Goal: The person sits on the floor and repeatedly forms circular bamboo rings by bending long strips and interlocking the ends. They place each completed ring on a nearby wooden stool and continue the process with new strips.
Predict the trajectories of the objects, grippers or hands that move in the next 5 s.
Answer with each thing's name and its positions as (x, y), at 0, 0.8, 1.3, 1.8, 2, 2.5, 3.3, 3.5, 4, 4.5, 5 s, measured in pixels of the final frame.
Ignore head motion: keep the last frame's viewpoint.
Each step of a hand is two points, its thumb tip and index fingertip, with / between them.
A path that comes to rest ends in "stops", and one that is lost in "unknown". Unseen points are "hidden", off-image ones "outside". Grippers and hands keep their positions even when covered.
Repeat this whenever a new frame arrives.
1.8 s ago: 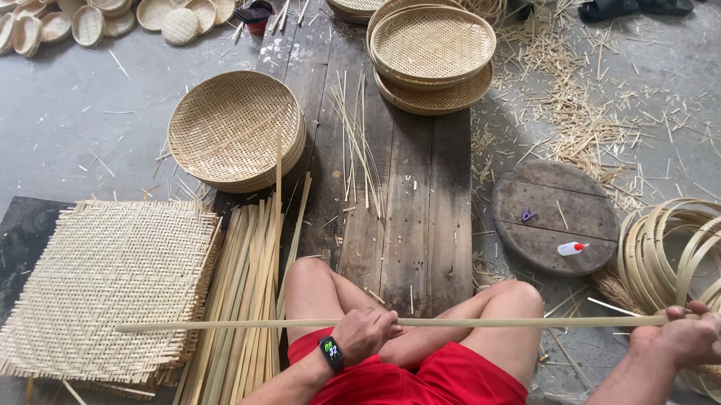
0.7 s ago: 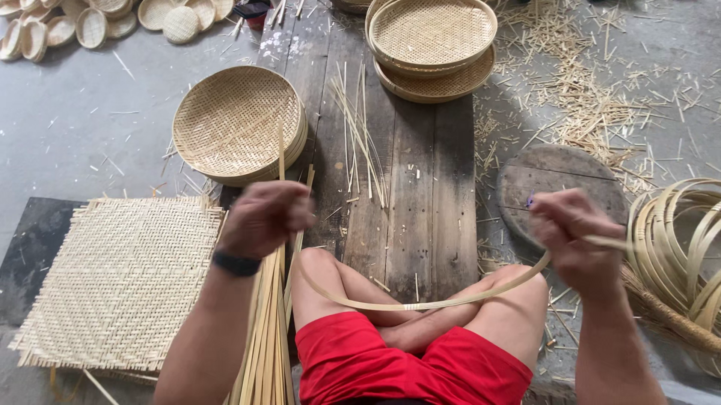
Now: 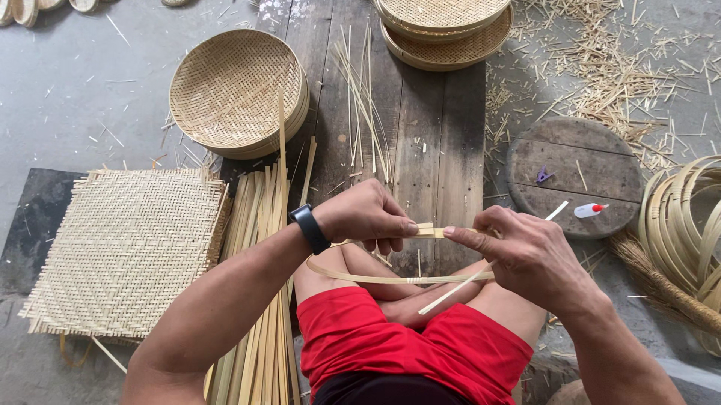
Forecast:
long bamboo strip for a hoop: (410, 280) (397, 276) (403, 278) (429, 173) (426, 187) (418, 180) (428, 195) (427, 195) (435, 209) (434, 224) (438, 233)
thin bamboo binding strip: (491, 264) (459, 290) (459, 302) (428, 238) (423, 240) (441, 260) (426, 249) (425, 254) (409, 245) (389, 176) (480, 230)
left hand: (413, 226)/(407, 237) (437, 259)/(435, 275) (432, 269)/(426, 281) (402, 233)/(412, 233) (401, 248)/(412, 247) (391, 240)/(400, 245) (404, 253)/(413, 252) (403, 254)/(411, 254) (406, 260)/(412, 266) (417, 257)/(419, 265) (419, 274)/(423, 277)
right hand: (486, 246)/(446, 232) (453, 269)/(445, 257) (445, 277)/(442, 260) (454, 256)/(446, 251) (441, 263)/(436, 255) (483, 284)/(480, 272) (433, 256)/(433, 252) (427, 258)/(427, 256) (408, 232)/(413, 232) (416, 239)/(420, 231) (451, 228)/(445, 236)

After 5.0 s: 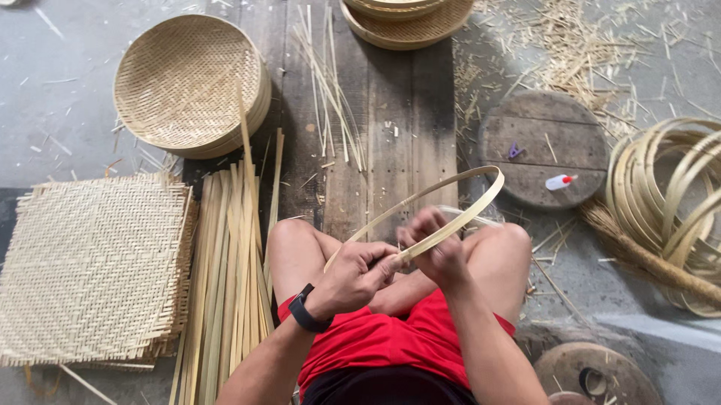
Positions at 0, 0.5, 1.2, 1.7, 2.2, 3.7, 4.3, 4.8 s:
long bamboo strip for a hoop: (415, 220) (408, 205) (447, 224) (409, 195) (398, 170) (431, 203) (386, 177) (365, 170)
thin bamboo binding strip: (456, 214) (340, 207) (416, 257) (337, 219) (391, 239) (384, 244) (370, 240) (331, 225)
left hand: (398, 263)/(403, 266) (396, 249)/(406, 237) (397, 256)/(406, 260) (385, 251)/(395, 237) (381, 231)/(388, 239) (384, 259)/(396, 253) (356, 239)/(354, 217) (323, 231)/(312, 217)
right hand: (428, 214)/(422, 222) (403, 256)/(394, 246) (444, 233)/(443, 239) (384, 240)/(381, 234) (403, 272)/(405, 268) (379, 236)/(374, 238) (383, 244)/(379, 243) (324, 221)/(304, 218)

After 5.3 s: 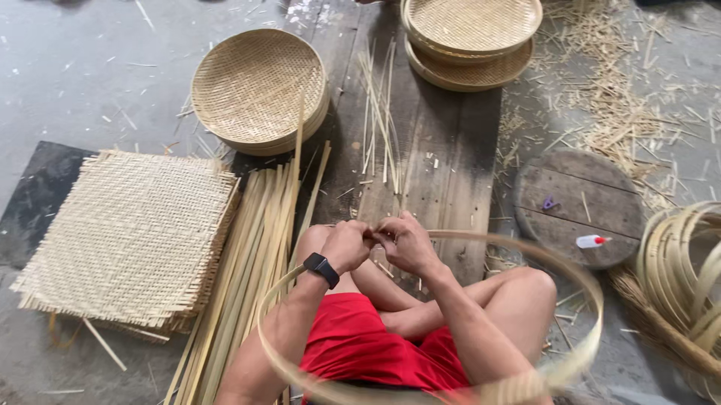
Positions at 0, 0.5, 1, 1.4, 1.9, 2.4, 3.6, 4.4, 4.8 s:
long bamboo strip for a hoop: (428, 317) (421, 334) (420, 311) (422, 320) (289, 193) (312, 234) (323, 229) (330, 203) (341, 204)
thin bamboo binding strip: (373, 233) (391, 228) (396, 239) (400, 248) (402, 239) hidden hidden hidden hidden
left hand: (376, 240)/(374, 237) (383, 239)/(383, 237) (380, 243)/(382, 240) (396, 251)/(395, 249) (403, 231)/(406, 238) (416, 240)/(421, 238) (422, 238)/(412, 254) (432, 261)/(423, 282) (423, 271)/(410, 291)
right hand: (377, 234)/(375, 230) (395, 228)/(392, 217) (394, 248)/(394, 243) (400, 237)/(403, 238) (404, 243)/(402, 235) (410, 246)/(408, 244) (422, 259)/(423, 259) (431, 274)/(425, 270) (424, 281)/(419, 278)

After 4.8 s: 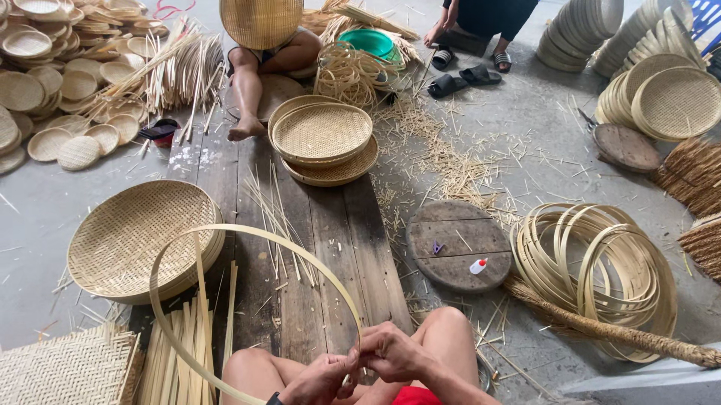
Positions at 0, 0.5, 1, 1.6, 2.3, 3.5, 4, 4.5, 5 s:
long bamboo strip for a hoop: (257, 317) (252, 327) (246, 340) (261, 340) (268, 338) (434, 311) (334, 257) (335, 278) (347, 323)
thin bamboo binding strip: hidden (352, 382) (348, 391) (356, 394) (368, 366) hidden hidden hidden hidden
left hand: (357, 351)/(353, 378) (358, 360)/(360, 381) (356, 365)/(357, 396) (355, 368)/(363, 393) (362, 371)/(358, 403) (336, 304)/(339, 310) (221, 289)/(239, 292) (198, 295)/(211, 311) (226, 318)/(243, 328)
right hand: (360, 361)/(354, 360) (364, 367)/(355, 365) (361, 374)/(351, 377) (364, 377)/(358, 375) (364, 378)/(360, 376) (368, 271)/(366, 267) (459, 241)/(435, 237) (440, 250)/(422, 262) (449, 271)/(428, 281)

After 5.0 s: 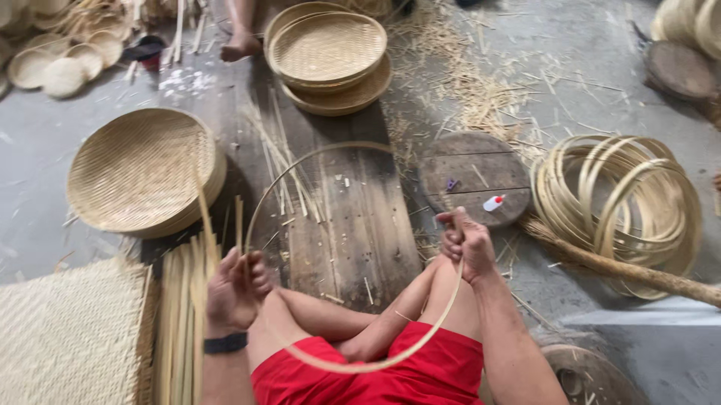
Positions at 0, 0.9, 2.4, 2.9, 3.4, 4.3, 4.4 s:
long bamboo strip for a hoop: (355, 256) (330, 251) (444, 143) stops
flat bamboo strip: hidden hidden hidden (166, 356) (223, 239) (330, 160) (341, 150)
flat bamboo strip: (211, 247) (211, 247) (211, 247) (211, 247) (211, 247) (117, 233) (50, 232)
left hand: (233, 252)/(250, 261) (207, 235)/(215, 257) (175, 398)/(168, 401) (174, 396)/(171, 389) (249, 301)/(246, 288) (203, 271)/(205, 271) (174, 269)/(178, 264)
right hand: (462, 208)/(440, 218) (456, 230)/(435, 236) (393, 238)/(390, 239) (363, 277)/(359, 276) (308, 342)/(306, 350) (409, 309)/(400, 314) (409, 307)/(399, 310)

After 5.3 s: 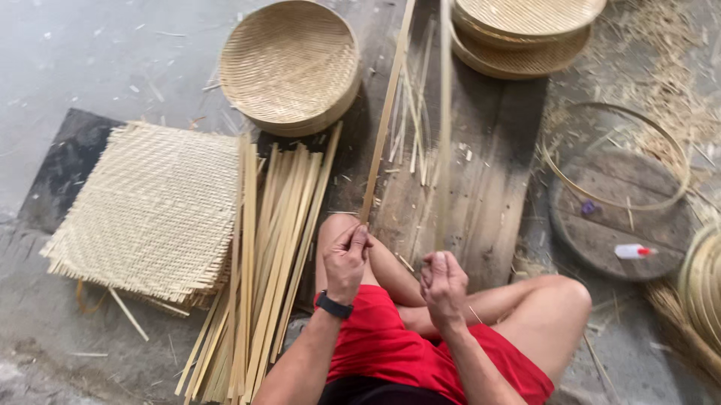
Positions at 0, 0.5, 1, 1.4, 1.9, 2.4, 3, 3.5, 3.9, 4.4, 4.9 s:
flat bamboo strip: (444, 124) (453, 139) (578, 160) (581, 194) (546, 202) (572, 225) (552, 229) (525, 200) (455, 136) (424, 114) (421, 116)
flat bamboo strip: (386, 113) (313, 160) (403, 197) (501, 250) (506, 247) (420, 324) (410, 329) (390, 330) (356, 239) (329, 217) (326, 225)
left hand: (362, 230)/(370, 227) (285, 281)/(306, 288) (335, 271)/(338, 261) (339, 324)/(343, 316) (448, 266)/(453, 258) (451, 283)/(457, 293) (441, 284)/(449, 290) (422, 277)/(427, 288) (368, 229)/(375, 238) (334, 227)/(343, 236) (341, 223)/(350, 230)
right hand: (437, 255)/(427, 262) (445, 259)/(429, 261) (469, 244)/(466, 241) (508, 248)/(510, 242) (475, 256)/(476, 257) (496, 259)/(498, 262) (462, 274)/(462, 273) (451, 264)/(446, 265) (429, 199)/(427, 204) (386, 156)/(390, 160) (531, 246)/(534, 248)

